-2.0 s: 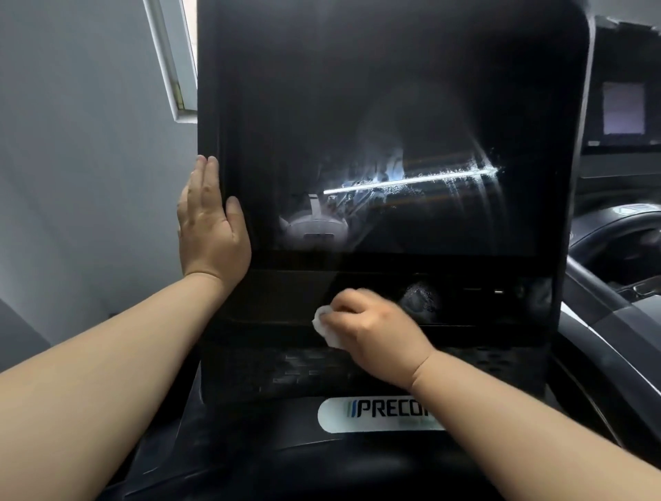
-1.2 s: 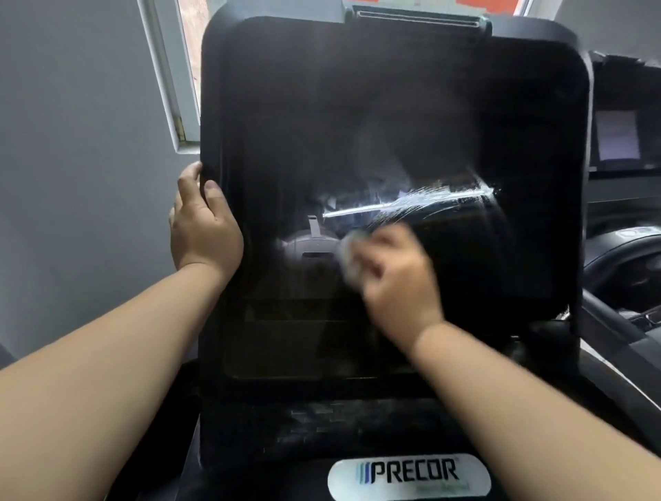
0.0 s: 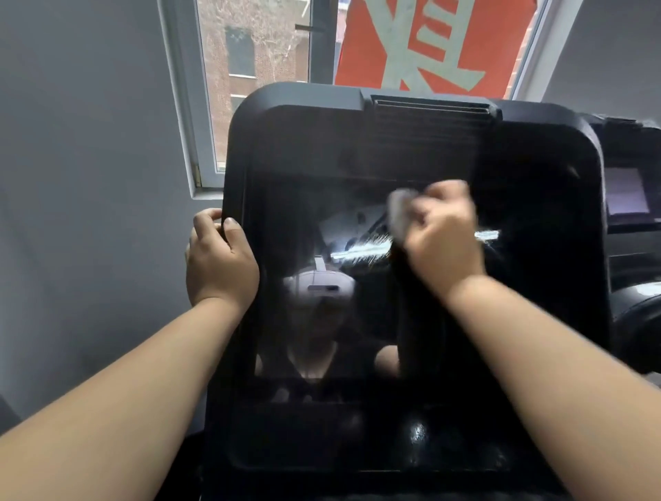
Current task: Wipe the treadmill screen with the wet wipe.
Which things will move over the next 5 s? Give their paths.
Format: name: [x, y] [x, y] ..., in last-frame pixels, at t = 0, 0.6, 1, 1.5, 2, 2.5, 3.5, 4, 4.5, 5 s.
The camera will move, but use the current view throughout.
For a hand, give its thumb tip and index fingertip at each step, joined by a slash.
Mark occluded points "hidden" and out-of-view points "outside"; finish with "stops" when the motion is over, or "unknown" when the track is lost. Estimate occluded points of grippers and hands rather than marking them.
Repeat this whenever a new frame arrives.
white wet wipe: [401, 214] [370, 183] [345, 160] [285, 148] [267, 137] [387, 150] [270, 157] [268, 182] [285, 214] [253, 206]
left hand: [223, 222]/[220, 217] [224, 222]/[222, 217] [220, 215]/[225, 214] [214, 224]/[226, 221] [211, 223]/[226, 218] [210, 226]/[224, 219] [214, 239]/[232, 225] [213, 251]/[230, 231] [210, 265]/[225, 245] [211, 263]/[225, 247]
right hand: [411, 212]/[408, 208] [387, 186]/[379, 186] [361, 168]/[358, 174] [296, 148]/[295, 152] [288, 157]/[274, 153] [385, 143]/[392, 162] [272, 152]/[272, 154] [276, 182]/[270, 181] [304, 223]/[289, 221] [273, 219]/[256, 221]

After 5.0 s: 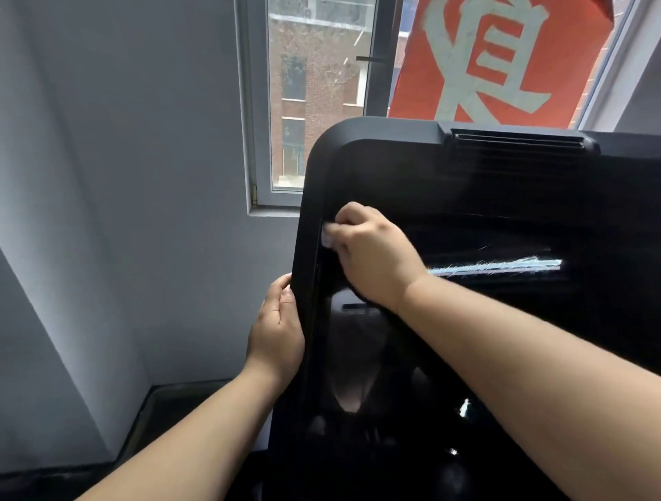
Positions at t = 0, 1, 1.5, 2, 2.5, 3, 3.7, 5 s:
white wet wipe: [327, 236] [425, 252] [409, 295] [361, 435] outside outside [411, 426] [328, 500]
left hand: [284, 289]/[295, 272] [281, 328]/[289, 302] [278, 345]/[286, 315] [341, 448]/[354, 425] outside outside [387, 434]/[393, 435] [290, 495]/[330, 492]
right hand: [346, 249]/[329, 251] [439, 263]/[430, 254] [420, 309]/[409, 302] [379, 451]/[377, 438] outside outside outside outside

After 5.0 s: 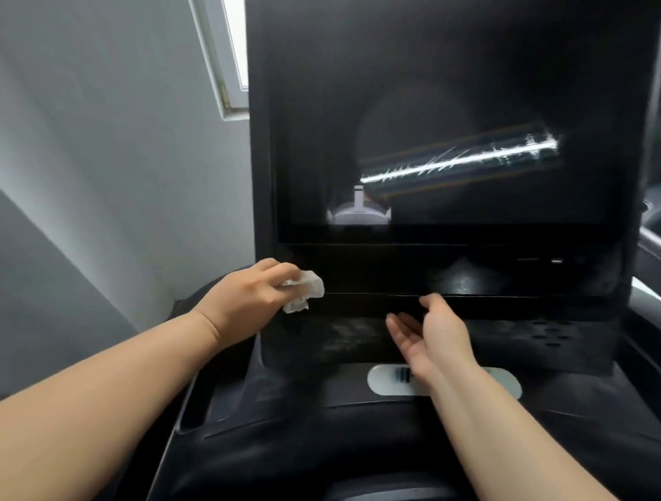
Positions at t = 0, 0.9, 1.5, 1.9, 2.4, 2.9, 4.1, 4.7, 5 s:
white wet wipe: [305, 289] [320, 119] [315, 52] [311, 93] [377, 0] [621, 28] [360, 280] [379, 258] [462, 256]
left hand: [274, 287]/[306, 284] [297, 148]/[323, 118] [310, 90]/[321, 55] [284, 127]/[313, 82] [394, 33]/outside [594, 62]/[642, 18] [329, 302]/[357, 283] [379, 257]/[364, 253] [418, 244]/[432, 233]
right hand: [415, 297]/[408, 301] [414, 71]/[423, 2] [420, 12]/outside outside [615, 17]/outside outside [582, 218]/[568, 173] [439, 259]/[421, 217] [485, 251]/[479, 248]

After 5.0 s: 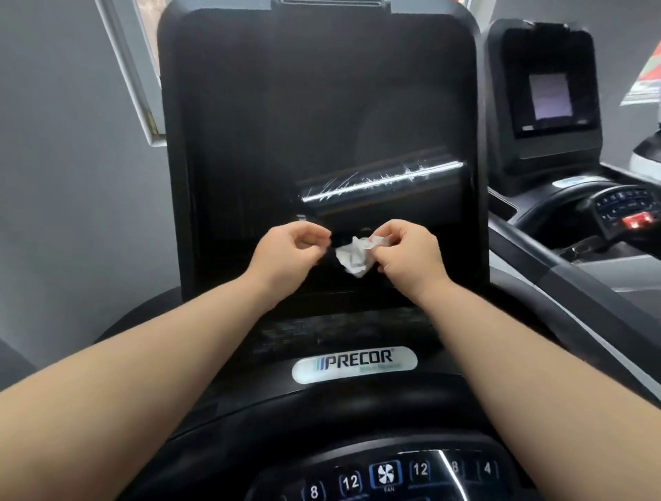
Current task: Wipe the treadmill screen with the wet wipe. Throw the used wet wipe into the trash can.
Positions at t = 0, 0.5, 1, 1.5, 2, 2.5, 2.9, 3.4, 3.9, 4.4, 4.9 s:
white wet wipe: [358, 255] [378, 276] [409, 280] [381, 276] [374, 286] [462, 343] [530, 404] [375, 445] outside hidden hidden
left hand: [322, 248]/[332, 238] [320, 262]/[329, 257] [339, 269]/[349, 265] [358, 275]/[361, 240] [363, 274]/[374, 271] [445, 308]/[452, 310] [472, 398]/[486, 358] [446, 364]/[468, 353] outside unknown
right hand: [375, 250]/[369, 247] [384, 286]/[384, 283] [410, 281]/[407, 276] [391, 263]/[387, 262] [387, 271]/[385, 258] [473, 356]/[440, 350] outside/[483, 392] [450, 391]/[387, 381] outside unknown

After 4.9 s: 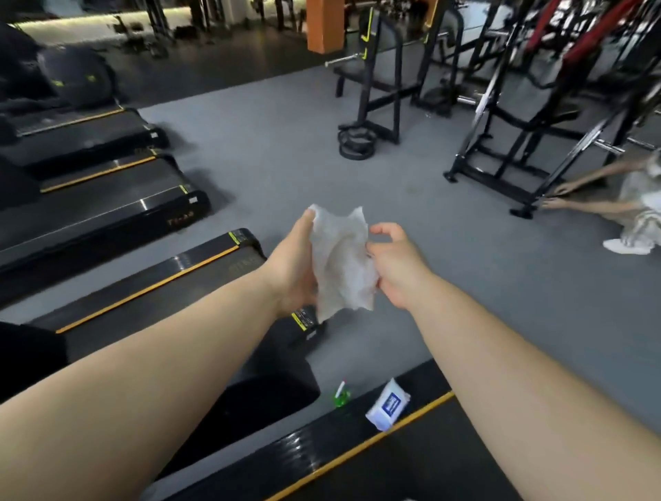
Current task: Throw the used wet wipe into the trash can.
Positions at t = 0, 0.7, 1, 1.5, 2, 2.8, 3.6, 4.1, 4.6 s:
white wet wipe: [342, 260] [525, 236] [566, 244] [602, 242] [609, 236] outside outside outside outside
left hand: [315, 208]/[350, 233] [510, 210]/[516, 209] [553, 240]/[553, 232] [597, 216]/[577, 222] [588, 202]/[583, 209] outside outside outside outside
right hand: [364, 250]/[364, 229] [545, 230]/[537, 217] [588, 238]/[590, 245] [624, 226]/[611, 242] [642, 240]/[633, 247] outside outside outside outside

